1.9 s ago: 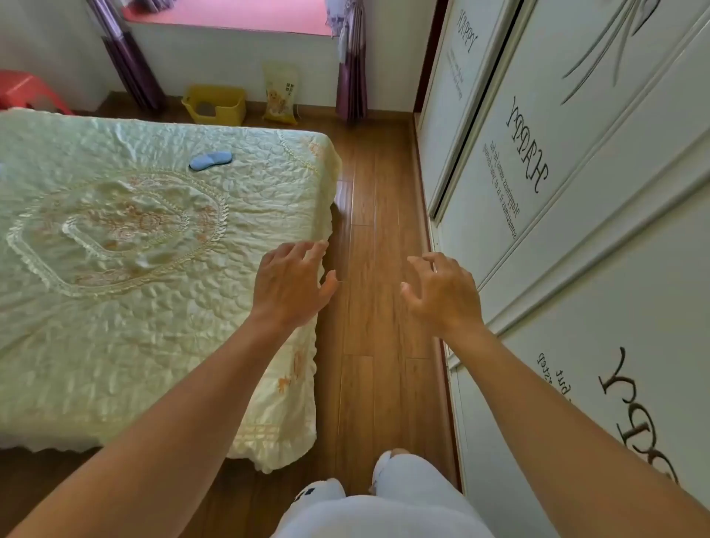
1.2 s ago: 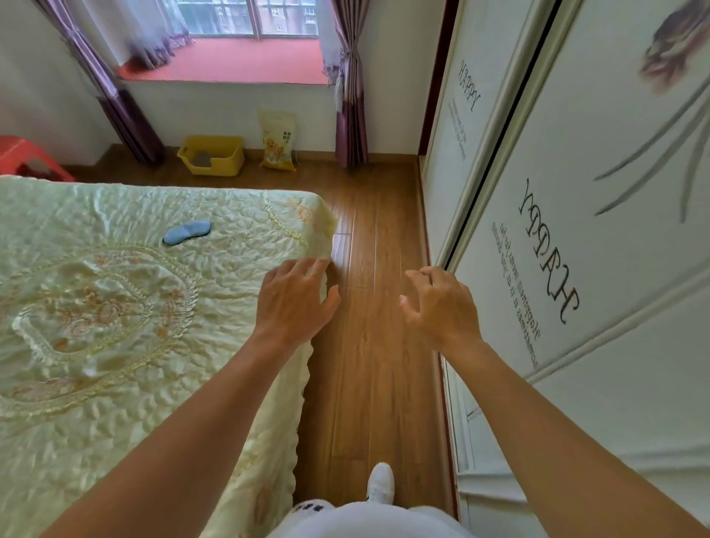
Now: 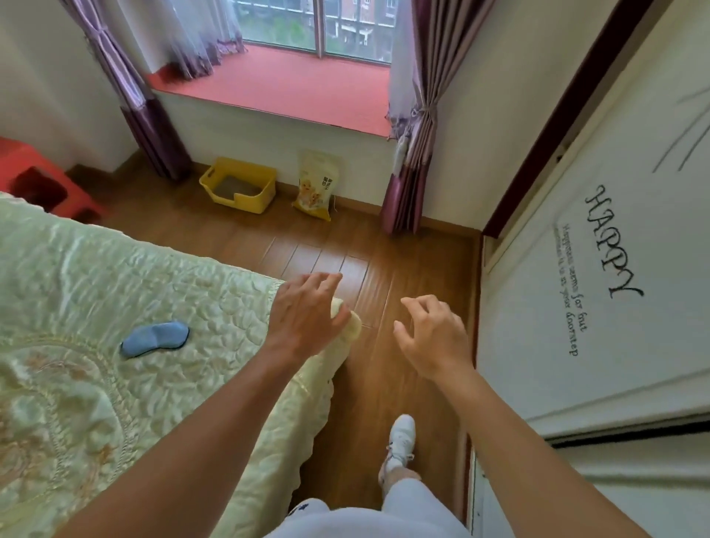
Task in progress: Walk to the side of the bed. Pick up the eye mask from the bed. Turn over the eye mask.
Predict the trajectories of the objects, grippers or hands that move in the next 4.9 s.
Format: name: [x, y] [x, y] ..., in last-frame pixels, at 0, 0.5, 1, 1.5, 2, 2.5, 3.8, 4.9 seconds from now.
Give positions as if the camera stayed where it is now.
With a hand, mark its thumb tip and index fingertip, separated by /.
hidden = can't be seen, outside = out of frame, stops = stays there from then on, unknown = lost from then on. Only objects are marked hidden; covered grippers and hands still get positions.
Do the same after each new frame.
light blue eye mask with black backing: [155, 337] [155, 337] [155, 337] [155, 337] [155, 337] [152, 340] [122, 234] [89, 238]
left hand: [345, 305]/[336, 279] [299, 221]/[285, 220] [192, 275]/[169, 275] [146, 335]/[130, 334] [155, 353]/[142, 341] [157, 358]/[153, 338] [126, 218]/[124, 227] [40, 234]/[83, 221]
right hand: [397, 322]/[404, 303] [338, 204]/[336, 194] [222, 235]/[212, 227] [182, 280]/[167, 273] [188, 325]/[171, 324] [181, 338]/[175, 341] [83, 222]/[91, 232] [117, 211]/[71, 227]

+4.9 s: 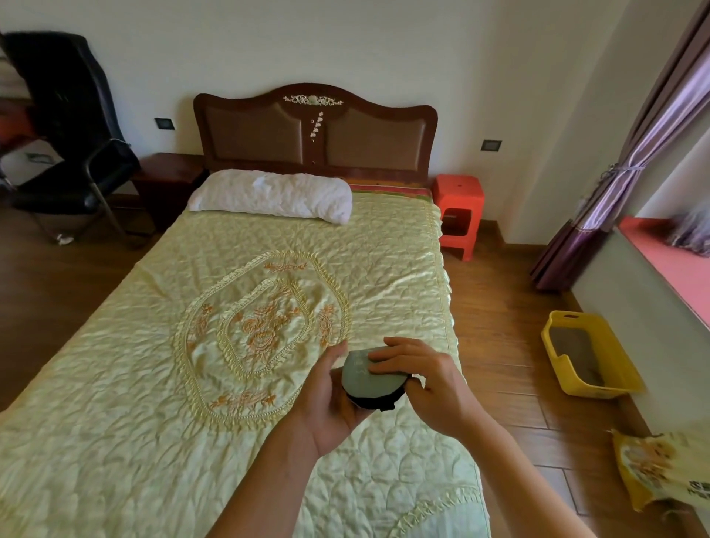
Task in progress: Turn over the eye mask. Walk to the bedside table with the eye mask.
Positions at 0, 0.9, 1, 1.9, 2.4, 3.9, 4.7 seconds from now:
light blue eye mask with black backing: [372, 379] [329, 403] [310, 414] outside outside outside outside
left hand: [353, 349]/[384, 367] [334, 402]/[332, 395] [313, 411]/[312, 403] outside outside outside outside
right hand: [414, 383]/[372, 365] [359, 391]/[350, 392] [339, 398]/[330, 400] outside outside outside outside

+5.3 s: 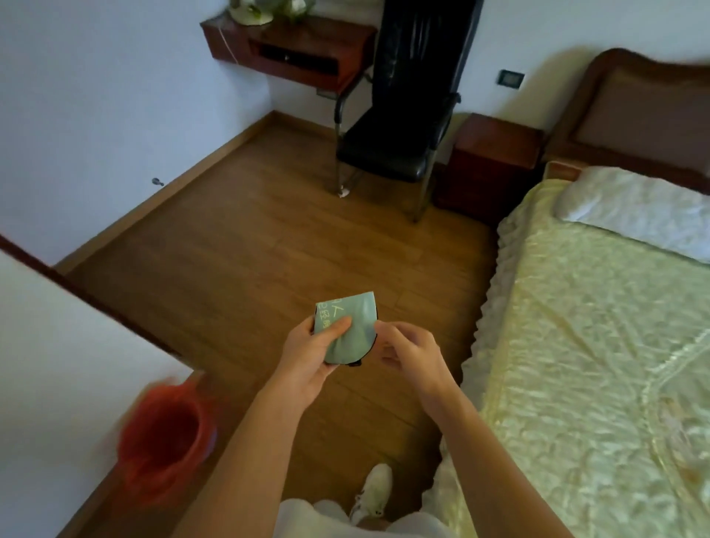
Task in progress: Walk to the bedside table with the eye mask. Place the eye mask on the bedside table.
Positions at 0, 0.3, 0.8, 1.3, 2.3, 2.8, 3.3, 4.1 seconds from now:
light blue eye mask with black backing: [347, 328] [397, 258] [421, 155] [468, 115] [538, 57] [535, 43] [517, 87] [500, 130]
left hand: [351, 323]/[346, 313] [403, 251]/[396, 248] [424, 147]/[421, 150] [473, 108]/[470, 108] [541, 52]/[538, 57] [539, 36]/[533, 44] [518, 83]/[514, 88] [500, 128]/[495, 129]
right hand: [375, 324]/[367, 330] [422, 257]/[413, 266] [440, 154]/[432, 166] [481, 115]/[474, 127] [553, 51]/[545, 61] [550, 39]/[545, 44] [534, 83]/[534, 84] [513, 150]/[517, 148]

